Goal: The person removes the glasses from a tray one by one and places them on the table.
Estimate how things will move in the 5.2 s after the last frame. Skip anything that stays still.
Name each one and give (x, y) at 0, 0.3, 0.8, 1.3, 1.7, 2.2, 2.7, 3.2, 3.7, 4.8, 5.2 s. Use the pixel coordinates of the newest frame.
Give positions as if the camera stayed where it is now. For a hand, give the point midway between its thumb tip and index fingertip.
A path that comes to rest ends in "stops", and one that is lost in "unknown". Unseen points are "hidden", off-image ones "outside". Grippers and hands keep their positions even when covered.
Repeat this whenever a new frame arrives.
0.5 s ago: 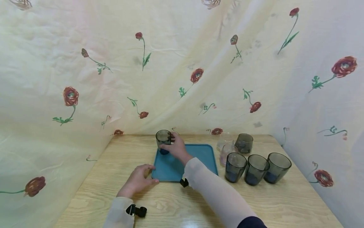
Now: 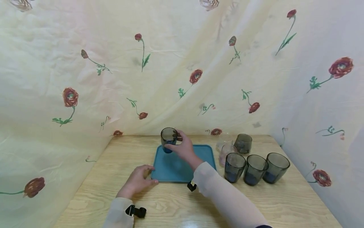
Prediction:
smoky gray glass with blue base: (169, 139) (173, 140) (184, 141) (200, 141) (219, 137) (240, 134) (261, 134) (280, 139) (302, 141) (301, 166) (298, 171)
right hand: (175, 137) (179, 138) (190, 141) (207, 141) (227, 137) (248, 134) (270, 135) (290, 140) (312, 142) (312, 164) (312, 167)

